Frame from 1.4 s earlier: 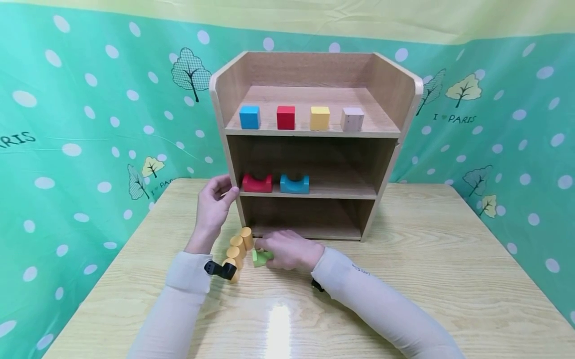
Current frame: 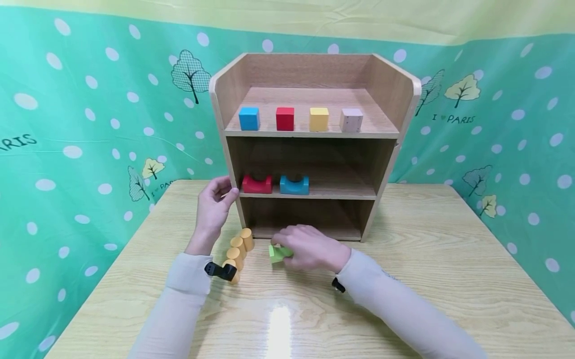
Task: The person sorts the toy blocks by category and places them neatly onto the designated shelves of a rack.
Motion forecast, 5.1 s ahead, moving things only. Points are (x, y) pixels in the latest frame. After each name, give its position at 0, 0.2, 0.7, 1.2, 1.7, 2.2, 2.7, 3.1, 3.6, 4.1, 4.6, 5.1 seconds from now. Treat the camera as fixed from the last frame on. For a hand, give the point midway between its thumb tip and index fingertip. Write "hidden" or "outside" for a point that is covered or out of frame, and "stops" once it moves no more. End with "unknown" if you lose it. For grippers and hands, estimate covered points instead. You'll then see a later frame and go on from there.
green arch block: (279, 253) (286, 249) (301, 239) (316, 230) (330, 210) (333, 194) (333, 188) stops
right hand: (275, 255) (281, 251) (297, 240) (313, 230) (326, 212) (328, 194) (327, 188) (326, 187) (327, 187) (326, 187) (331, 185) (329, 190)

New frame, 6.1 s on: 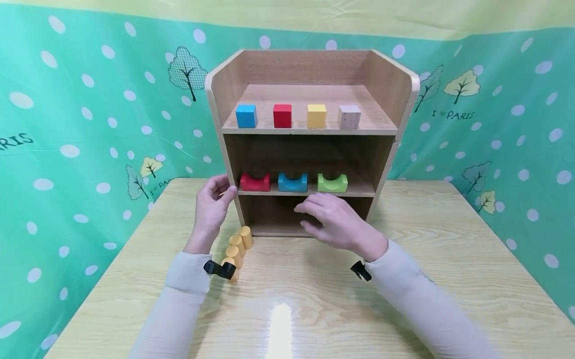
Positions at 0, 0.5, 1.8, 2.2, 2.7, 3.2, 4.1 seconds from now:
right hand: (296, 219) (284, 226) (260, 232) (254, 232) (249, 231) (244, 233) (239, 236)

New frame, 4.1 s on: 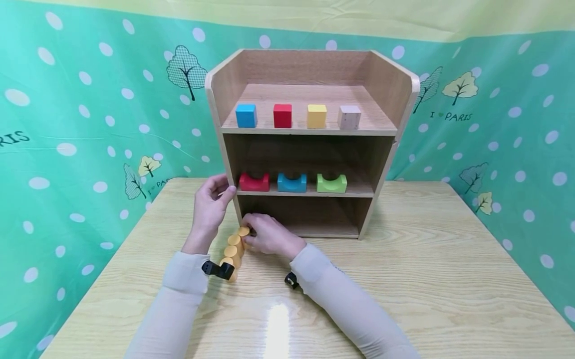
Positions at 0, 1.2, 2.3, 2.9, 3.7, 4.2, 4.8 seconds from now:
orange cylinder block: (245, 235) (249, 235) (257, 221) stops
right hand: (238, 236) (243, 232) (250, 219) (251, 218) (253, 217) (251, 218) (241, 228)

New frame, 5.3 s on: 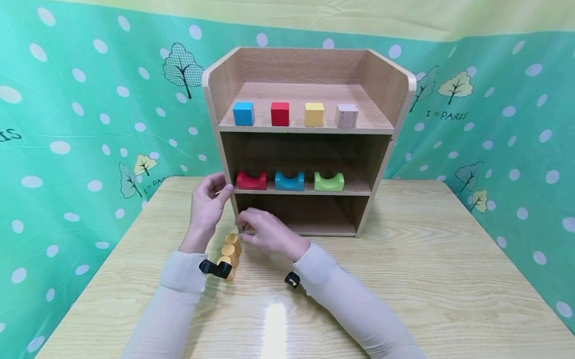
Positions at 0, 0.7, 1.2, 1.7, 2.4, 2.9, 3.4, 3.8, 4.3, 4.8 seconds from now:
right hand: (233, 234) (228, 242) (228, 243) (228, 245) (226, 246) (228, 244) (232, 244) stops

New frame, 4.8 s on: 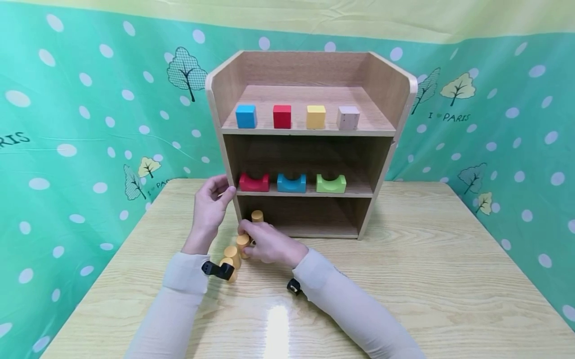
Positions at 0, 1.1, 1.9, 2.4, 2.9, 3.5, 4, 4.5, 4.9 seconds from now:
orange cylinder block: (243, 245) (255, 240) (265, 234) (271, 231) (275, 227) (277, 222) stops
right hand: (236, 245) (248, 242) (258, 235) (265, 230) (268, 225) (271, 219) stops

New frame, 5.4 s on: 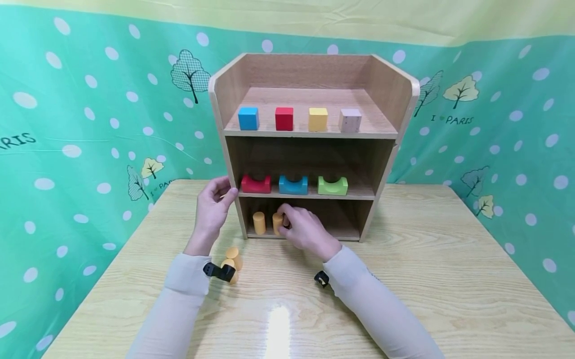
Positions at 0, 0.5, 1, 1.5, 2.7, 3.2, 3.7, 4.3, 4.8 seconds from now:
right hand: (274, 222) (267, 228) (261, 234) (251, 238) (228, 254) (226, 258) (230, 258) stops

